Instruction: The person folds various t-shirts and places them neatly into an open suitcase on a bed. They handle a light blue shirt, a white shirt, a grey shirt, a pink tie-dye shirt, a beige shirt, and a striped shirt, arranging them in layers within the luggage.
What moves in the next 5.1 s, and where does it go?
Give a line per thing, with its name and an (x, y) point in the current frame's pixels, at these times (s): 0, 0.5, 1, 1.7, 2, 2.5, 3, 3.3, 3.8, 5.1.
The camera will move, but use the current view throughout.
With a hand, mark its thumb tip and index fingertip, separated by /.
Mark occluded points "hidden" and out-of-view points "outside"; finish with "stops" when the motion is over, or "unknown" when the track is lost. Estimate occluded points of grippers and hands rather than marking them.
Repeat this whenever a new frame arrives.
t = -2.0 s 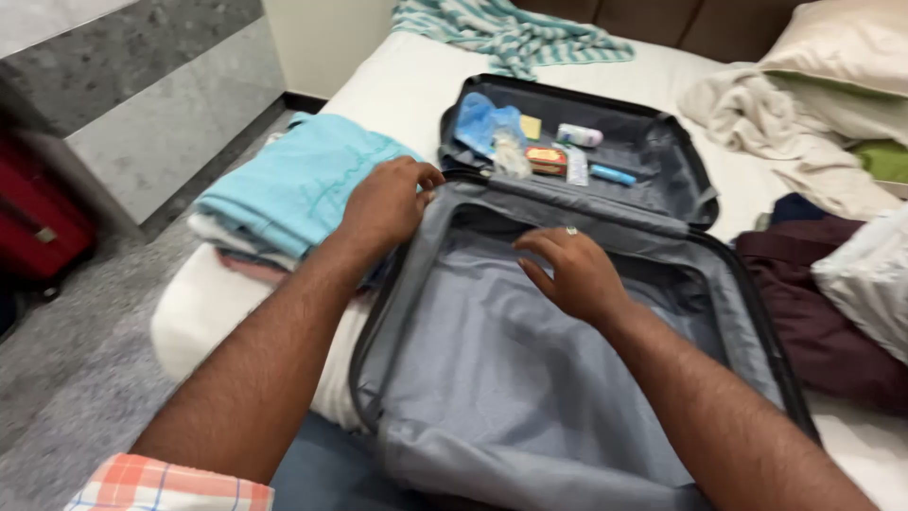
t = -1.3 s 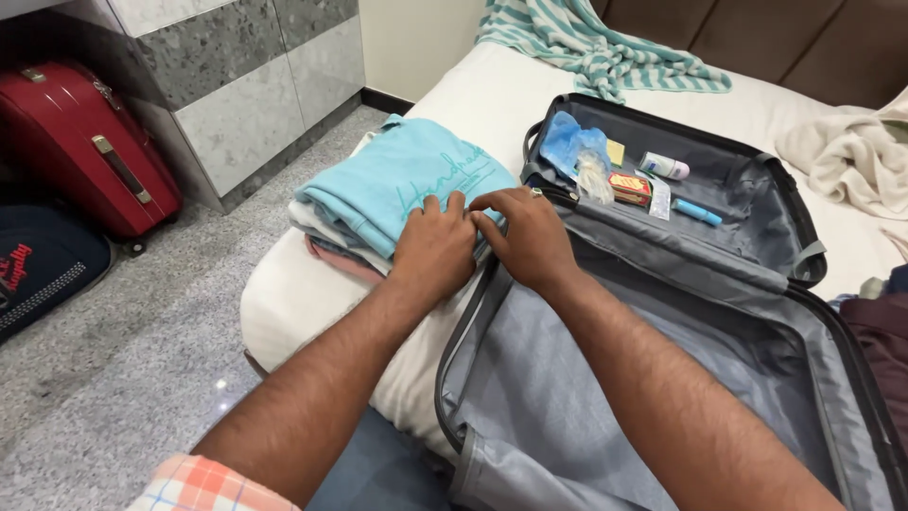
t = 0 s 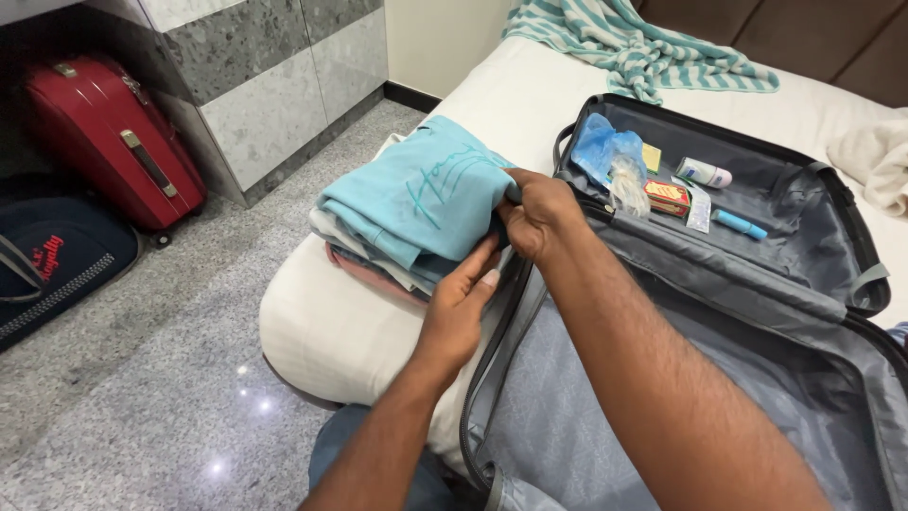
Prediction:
turquoise t-shirt with script print: (421, 192) (445, 207) (439, 239) (455, 240) (511, 221) (757, 271) (792, 346) (787, 361) (817, 397) (751, 418)
left hand: (494, 272)/(498, 237) (358, 231)/(413, 197) (369, 205)/(375, 210) (388, 208)/(374, 184) (431, 183)/(416, 155) (654, 180)/(640, 138) (732, 279)/(724, 236) (693, 302)/(688, 261) (740, 305)/(721, 290) (669, 310)/(653, 321)
right hand: (510, 167)/(497, 169) (556, 206)/(574, 183) (528, 189)/(546, 160) (535, 205)/(531, 205) (625, 238)/(622, 201) outside/(887, 278) (886, 378)/(900, 345) (893, 416)/(895, 355) outside (878, 408)/(876, 388)

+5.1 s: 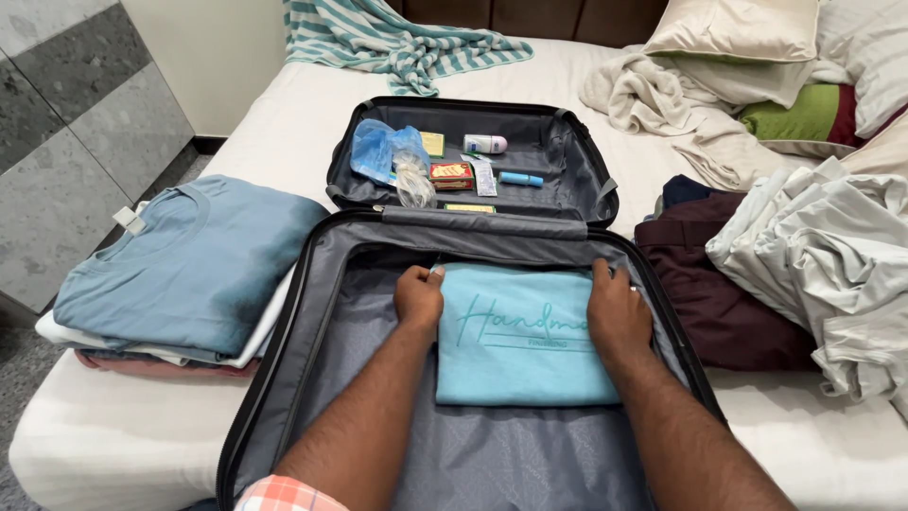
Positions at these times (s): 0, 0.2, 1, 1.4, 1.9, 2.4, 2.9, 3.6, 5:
left hand: (444, 270)/(438, 285) (441, 269)/(432, 279) (440, 278)/(420, 272) (496, 322)/(492, 277) (502, 319)/(491, 280) (500, 322)/(471, 273) (487, 307)/(440, 269) (496, 319)/(480, 276) (502, 328)/(463, 271)
right hand: (603, 284)/(600, 269) (592, 297)/(593, 283) (533, 319)/(550, 276) (496, 318)/(500, 280) (507, 316)/(522, 277) (528, 317)/(557, 276) (527, 319)/(566, 280) (509, 319)/(530, 279) (521, 314)/(550, 277)

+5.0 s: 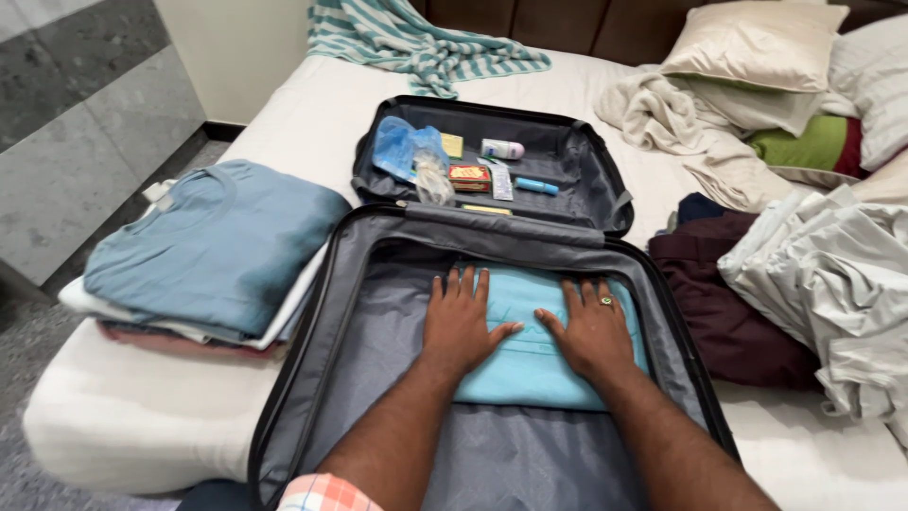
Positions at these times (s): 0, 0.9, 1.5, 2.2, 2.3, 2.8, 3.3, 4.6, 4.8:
grey-blue t-shirt with neck tag: (216, 248) (216, 248) (174, 228) (207, 251) (204, 248) (218, 254) (227, 290) (426, 301) (409, 319)
left hand: (521, 323)/(485, 266) (294, 261)/(256, 233) (224, 225)/(223, 221) (128, 294)/(145, 303) (131, 288)/(148, 293) (90, 301)/(112, 300) (104, 320)/(75, 289) (360, 395)/(354, 288) (351, 399)/(339, 341)
right hand: (538, 311)/(567, 278) (303, 218)/(318, 210) (283, 218)/(262, 171) (281, 206)/(279, 156) (270, 200)/(261, 168) (279, 164)/(288, 172) (285, 234)/(334, 202) (463, 226)/(458, 193) (433, 243)/(428, 215)

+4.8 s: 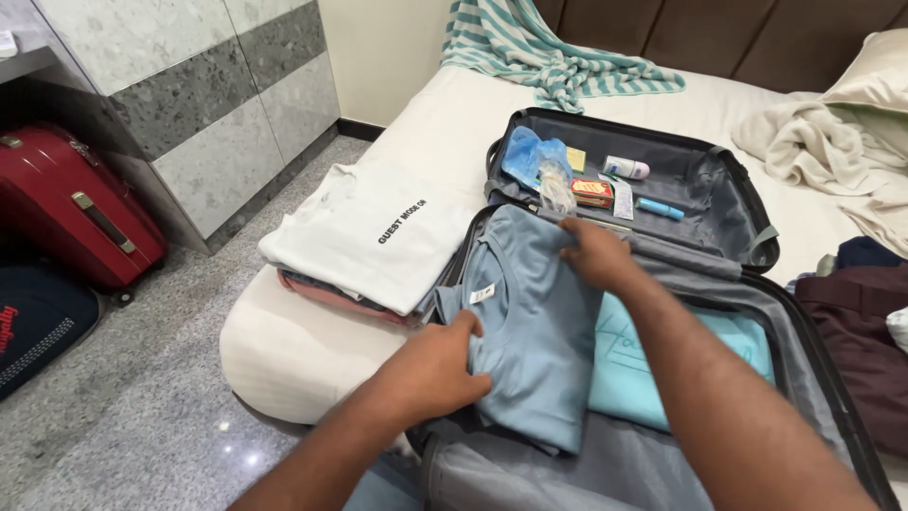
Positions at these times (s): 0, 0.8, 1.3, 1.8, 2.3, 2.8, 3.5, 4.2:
grey-blue t-shirt with neck tag: (532, 324) (528, 356) stops
left hand: (490, 384)/(480, 330) (536, 279)/(538, 240) (532, 296)/(532, 254) (533, 301)/(516, 261) (531, 300)/(510, 257) (535, 322)/(516, 280) (543, 331)/(506, 280) (551, 327)/(513, 270)
right hand: (560, 257)/(557, 230) (540, 284)/(554, 249) (538, 293)/(552, 253) (536, 300)/(554, 265) (549, 299)/(589, 270) (541, 318)/(560, 283) (575, 324)/(619, 287) (566, 308)/(596, 273)

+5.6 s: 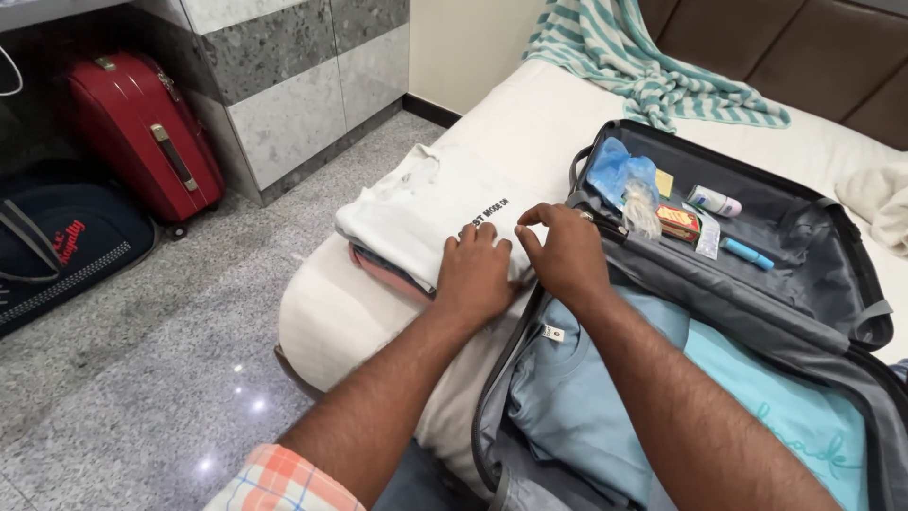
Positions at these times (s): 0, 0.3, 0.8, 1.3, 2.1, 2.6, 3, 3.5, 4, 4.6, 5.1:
white t-shirt with black lettering: (433, 213) (433, 213) (440, 198) (441, 220) (443, 256) (447, 258) (466, 243) (628, 294) (801, 494) outside outside
left hand: (519, 284)/(503, 252) (507, 269)/(504, 256) (489, 225)/(488, 218) (412, 262)/(385, 265) (387, 272)/(382, 254) (398, 246)/(387, 232) (410, 225)/(397, 188) (581, 258)/(577, 204) (735, 442)/(766, 369) outside/(716, 432) outside/(707, 454)
right hand: (518, 232)/(526, 226) (533, 230)/(538, 226) (535, 226)/(559, 183) (518, 199)/(517, 182) (563, 172)/(553, 181) (497, 217)/(499, 226) (526, 210)/(518, 176) (734, 283)/(713, 238) outside outside outside

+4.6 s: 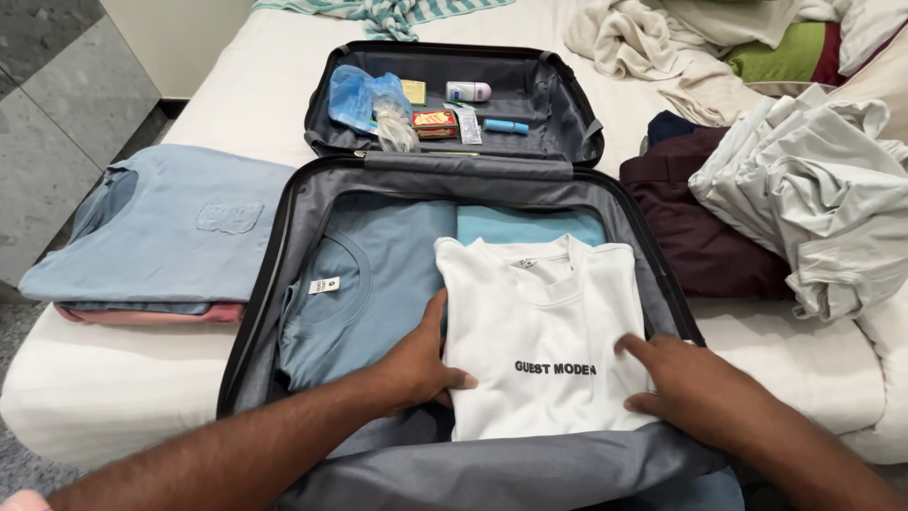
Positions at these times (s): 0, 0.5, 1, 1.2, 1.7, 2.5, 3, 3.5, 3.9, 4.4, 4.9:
left hand: (474, 384)/(444, 289) (465, 377)/(430, 312) (584, 331)/(605, 301) (589, 318)/(611, 283) (616, 324)/(623, 277) (506, 303)/(489, 253) (481, 272)/(483, 260) (492, 257)/(484, 222) (516, 321)/(504, 262) (538, 368)/(524, 281) (522, 395)/(528, 300)
right hand: (628, 404)/(613, 331) (641, 399)/(638, 367) (641, 300)/(641, 285) (636, 295)/(641, 287) (644, 286)/(650, 277) (549, 289)/(560, 253) (578, 273)/(569, 267) (537, 252)/(536, 235) (510, 285)/(529, 243) (522, 307)/(557, 253) (540, 362)/(564, 290)

